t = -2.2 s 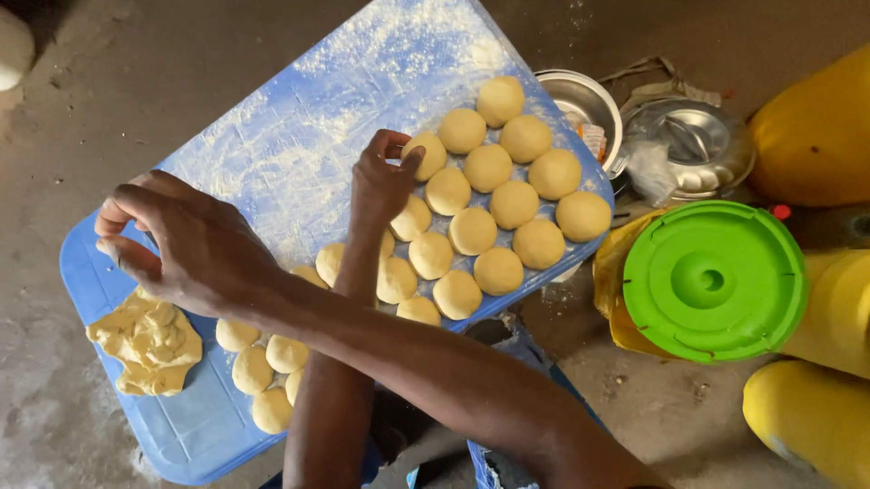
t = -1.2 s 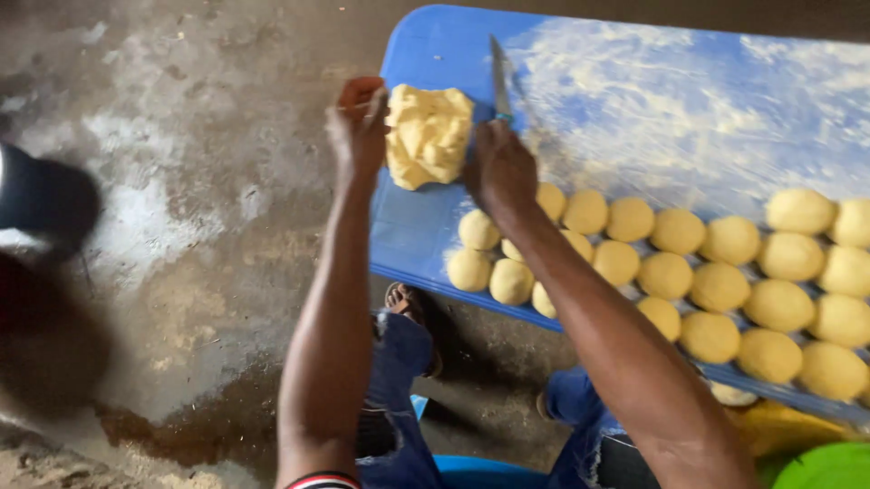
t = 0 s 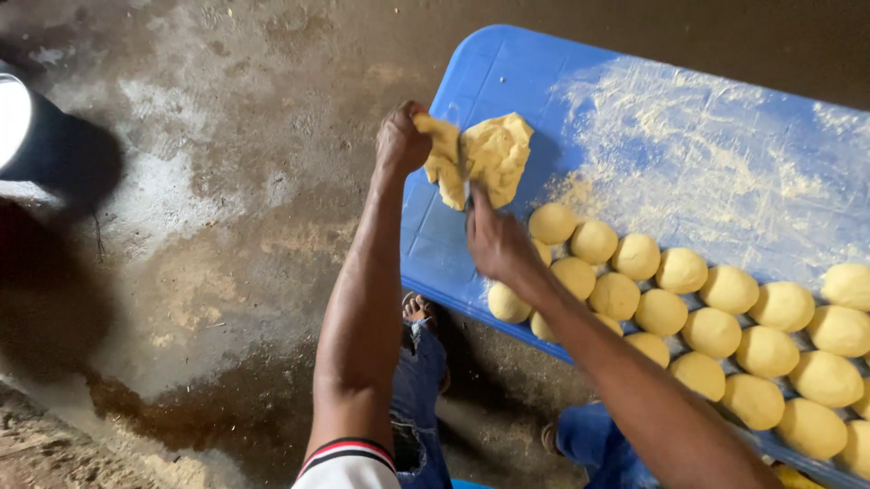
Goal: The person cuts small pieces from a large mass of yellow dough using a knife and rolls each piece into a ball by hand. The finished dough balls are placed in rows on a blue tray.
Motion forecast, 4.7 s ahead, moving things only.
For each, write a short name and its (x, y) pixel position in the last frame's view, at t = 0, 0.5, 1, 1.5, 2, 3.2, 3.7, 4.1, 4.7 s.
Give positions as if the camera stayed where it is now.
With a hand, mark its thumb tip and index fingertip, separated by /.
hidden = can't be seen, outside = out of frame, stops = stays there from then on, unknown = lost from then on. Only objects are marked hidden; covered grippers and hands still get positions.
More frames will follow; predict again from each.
knife with blue handle: (466, 190) (457, 158) (397, 239) (519, 170) stops
large mass of yellow dough: (489, 158) (485, 149) (502, 171) stops
small piece of yellow dough: hidden (427, 150) (377, 79) (533, 134) (541, 144) (618, 142) (595, 131) (569, 139) (490, 108)
left hand: (425, 128)/(423, 106) (427, 153)/(417, 137) (380, 83)/(366, 68) (536, 147)/(543, 107) (534, 140)/(544, 89) (616, 162)/(607, 122) (589, 143)/(590, 105) (584, 148)/(572, 117) (506, 111)/(493, 90)
right hand: (471, 211)/(478, 184) (455, 169)/(464, 144) (416, 255)/(417, 227) (530, 157)/(543, 139) (557, 160)/(564, 132) (609, 139)/(633, 123) (587, 148)/(613, 126) (581, 143)/(602, 135) (566, 158)/(581, 130)

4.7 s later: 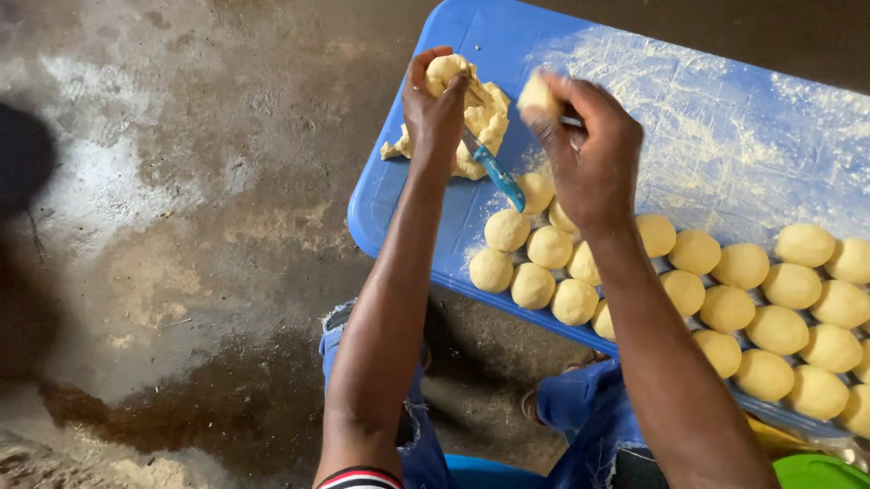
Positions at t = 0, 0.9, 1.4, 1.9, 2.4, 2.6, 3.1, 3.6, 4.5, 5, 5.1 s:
small piece of yellow dough: (447, 73) (532, 112) (522, 92) (523, 105) (537, 113) (512, 123) (526, 117) (537, 116) (563, 107) (526, 118) (538, 120)
left hand: (464, 76)/(450, 55) (543, 126)/(540, 90) (520, 105)/(522, 70) (517, 114)/(519, 82) (533, 115)/(534, 93) (511, 113)/(516, 92) (526, 115)/(531, 85) (530, 117)/(534, 87) (540, 116)/(547, 79) (480, 84)/(511, 77) (502, 91)/(522, 75)
right hand: (524, 121)/(539, 90) (524, 115)/(533, 115) (509, 116)/(528, 100) (520, 111)/(528, 95) (532, 123)/(545, 103) (523, 137)/(531, 127) (536, 130)/(540, 125) (536, 131)/(555, 118) (549, 126)/(562, 112) (520, 144)/(541, 99) (520, 145)/(551, 97)

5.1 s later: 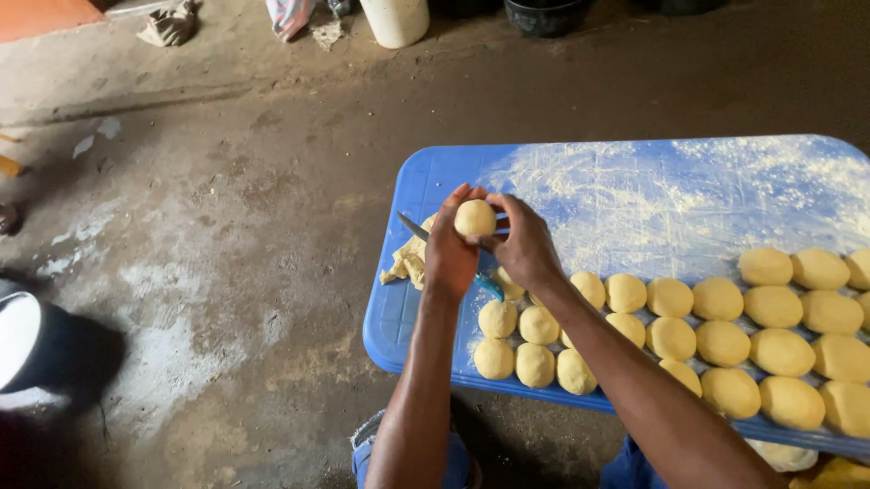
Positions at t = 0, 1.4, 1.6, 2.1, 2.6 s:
knife with blue handle: (449, 254) (449, 254) (449, 254) (421, 237) (418, 234)
large mass of yellow dough: (411, 257) (411, 257) (411, 257) (411, 257) (428, 219)
small piece of yellow dough: (474, 219) (670, 228) (668, 239) stops
left hand: (450, 201)/(465, 187) (647, 228)/(644, 214) (630, 241)/(623, 208) (375, 221)/(368, 216) (414, 249)/(391, 230)
right hand: (474, 238)/(489, 198) (506, 170)/(514, 162) (489, 168)/(495, 169) (438, 265)/(448, 250) (425, 258)/(428, 212)

